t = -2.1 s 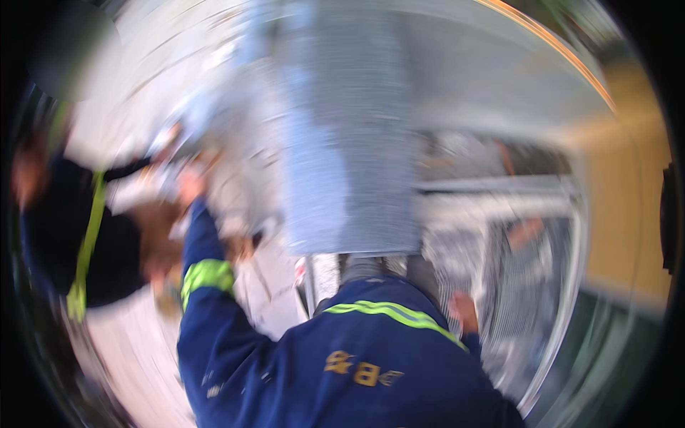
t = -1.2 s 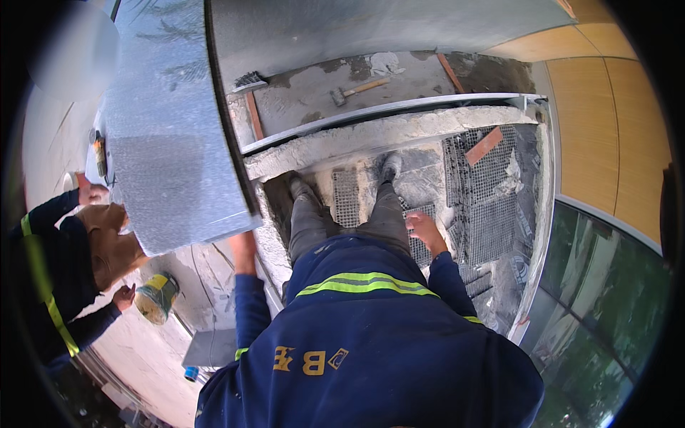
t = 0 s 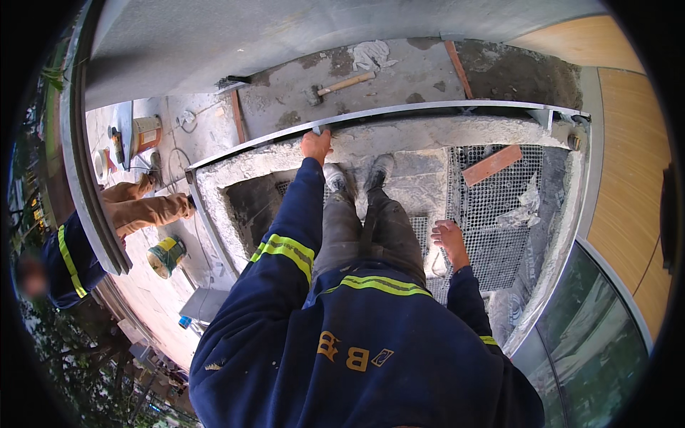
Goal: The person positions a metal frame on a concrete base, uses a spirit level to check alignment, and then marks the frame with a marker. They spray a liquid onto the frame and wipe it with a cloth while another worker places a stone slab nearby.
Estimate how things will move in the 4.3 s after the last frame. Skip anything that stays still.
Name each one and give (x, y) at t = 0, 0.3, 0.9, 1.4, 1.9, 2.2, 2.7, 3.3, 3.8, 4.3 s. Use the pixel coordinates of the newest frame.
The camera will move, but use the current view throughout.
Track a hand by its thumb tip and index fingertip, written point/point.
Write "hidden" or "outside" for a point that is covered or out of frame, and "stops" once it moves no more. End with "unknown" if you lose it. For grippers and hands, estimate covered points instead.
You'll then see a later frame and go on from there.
left hand: (324, 130)/(324, 139) (324, 130)/(321, 140) (325, 125)/(316, 133) (322, 125)/(313, 130) (320, 119)/(313, 126) (317, 110)/(309, 113) (286, 159)/(276, 157) (321, 209)/(318, 204) (400, 103)/(392, 93) (349, 206)/(346, 206)
right hand: (439, 225)/(435, 223) (435, 225)/(431, 223) (435, 229)/(431, 227) (435, 224)/(431, 220) (431, 235)/(428, 232) (428, 229)/(425, 226) (423, 253)/(423, 255) (484, 208)/(466, 220) (478, 83)/(487, 52) unknown

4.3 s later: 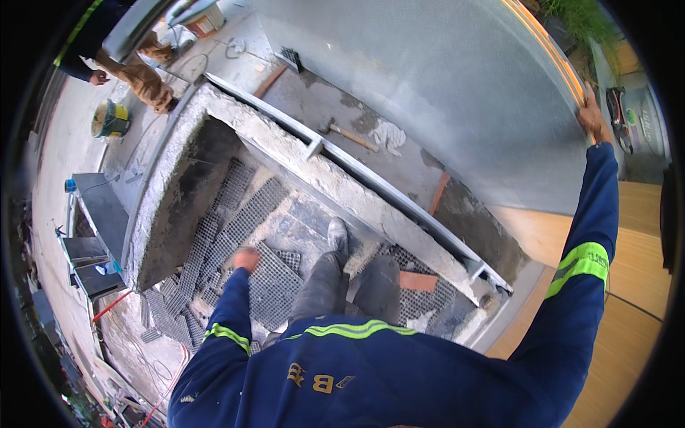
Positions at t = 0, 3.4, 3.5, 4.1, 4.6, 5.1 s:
orange spirit level: (549, 50) (344, 107) (337, 114) (314, 123) (322, 119) (313, 119)
left hand: (257, 253)/(255, 252) (429, 153)/(431, 119) (429, 160)/(430, 127) (390, 168)/(386, 159) (376, 180)/(368, 169) (372, 183)/(362, 170)
right hand: (581, 102)/(582, 79) (502, 128)/(515, 109) (439, 146)/(439, 126) (371, 181)/(370, 167) (372, 175)/(371, 170) (370, 174)/(368, 171)

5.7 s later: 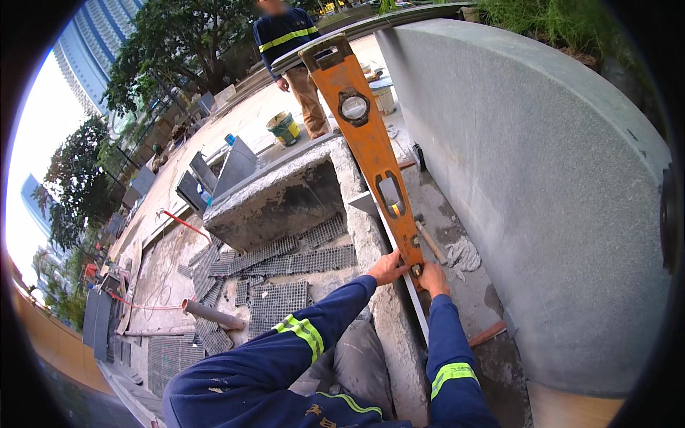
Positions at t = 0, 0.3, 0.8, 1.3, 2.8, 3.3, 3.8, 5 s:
orange spirit level: (384, 177) (384, 177) (386, 176) (390, 167) (561, 61) (566, 66) hidden hidden
left hand: (408, 268)/(405, 248) (397, 287)/(382, 259) (393, 313)/(370, 286) (394, 317)/(373, 288) (398, 316)/(375, 287) (401, 314)/(380, 286) (408, 285)/(406, 257) (422, 323)/(418, 321)
right hand: (419, 271)/(422, 264) (421, 272)/(423, 265) (421, 273)/(422, 267) (419, 272)/(420, 266) (621, 96)/(622, 80) (624, 101)/(626, 89) (397, 331)/(406, 330) (385, 334)/(389, 336)

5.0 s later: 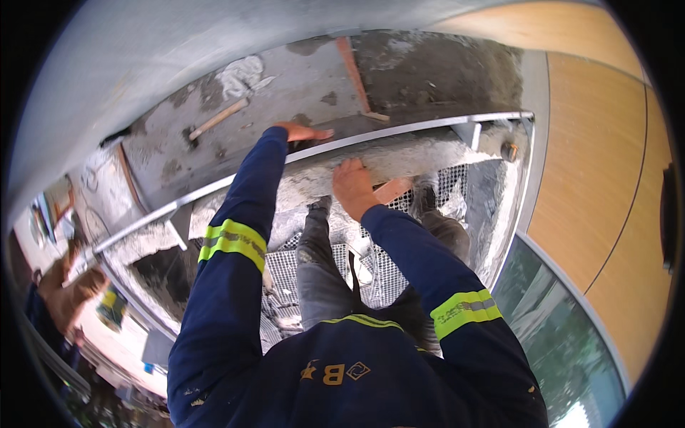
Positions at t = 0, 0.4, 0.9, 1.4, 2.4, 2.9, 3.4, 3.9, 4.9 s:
reddish-brown grooved plank: (392, 190) (392, 190) (392, 190) (402, 184) (328, 250) (161, 139) (152, 143) (158, 140) (161, 142)
left hand: (333, 137)/(321, 137) (327, 137)/(312, 141) (325, 146)/(312, 135) (294, 161)/(294, 145) (171, 227)/(162, 234) (157, 240)/(167, 243) stops
right hand: (341, 180)/(342, 174) (336, 185)/(338, 173) (334, 172)/(333, 165) (384, 183)/(405, 200) (311, 285)/(338, 250) (156, 164)/(184, 125) (146, 166)/(174, 133) (152, 161)/(177, 128) (155, 161)/(177, 130)

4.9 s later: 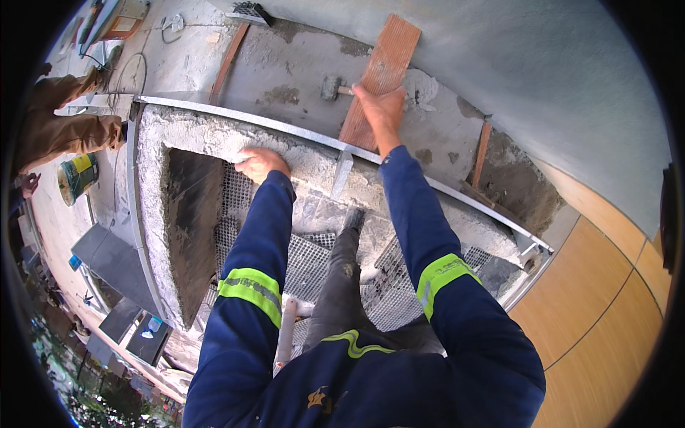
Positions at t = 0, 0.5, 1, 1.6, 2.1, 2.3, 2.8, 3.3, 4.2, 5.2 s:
reddish-brown grooved plank: (381, 81) (485, 182) (465, 331) (464, 363) (489, 364) (492, 365) (498, 358) (477, 344) (483, 279) (414, 137)
left hand: (239, 151)/(240, 163) (252, 108)/(241, 115) (266, 155)/(276, 171) (471, 288)/(474, 282) (496, 277)/(502, 270) (496, 281)/(503, 274) (483, 295)/(491, 287) (464, 308)/(468, 300) (88, 292)/(82, 285) (337, 159)/(342, 155)
right hand: (357, 86)/(393, 87) (445, 171)/(458, 146) (437, 330)/(449, 310) (454, 360)/(445, 339) (478, 361)/(478, 343) (479, 364)/(480, 345) (476, 361)/(479, 342) (476, 354)/(471, 337) (475, 317)/(471, 287) (389, 135)/(400, 132)

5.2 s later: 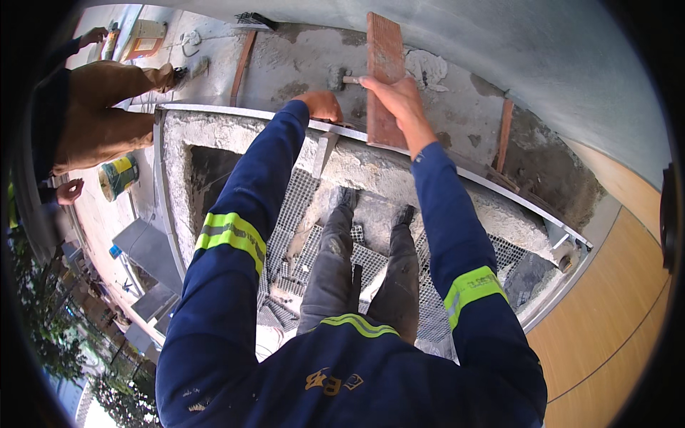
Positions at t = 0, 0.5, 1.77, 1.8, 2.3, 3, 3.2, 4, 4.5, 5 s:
reddish-brown grooved plank: (386, 79) (362, 65) (363, 66) (362, 65) (363, 67) (364, 65) (364, 66) (357, 67) (367, 64) (367, 64)
left hand: (330, 123)/(338, 120) (325, 125)/(324, 123) (340, 124)/(329, 111) (339, 124)/(328, 111) (340, 124)/(326, 113) (341, 119)/(329, 109) (344, 117)/(331, 108) (346, 125)/(336, 102) (273, 209)/(268, 209) (384, 279)/(395, 259)
right hand: (361, 82)/(385, 85) (334, 68)/(384, 69) (336, 80)/(378, 77) (336, 80)/(377, 78) (337, 78)/(377, 80) (352, 115)/(369, 113) (352, 113)/(368, 113) (350, 119)/(367, 110) (412, 319)/(412, 319) (491, 317)/(490, 297)

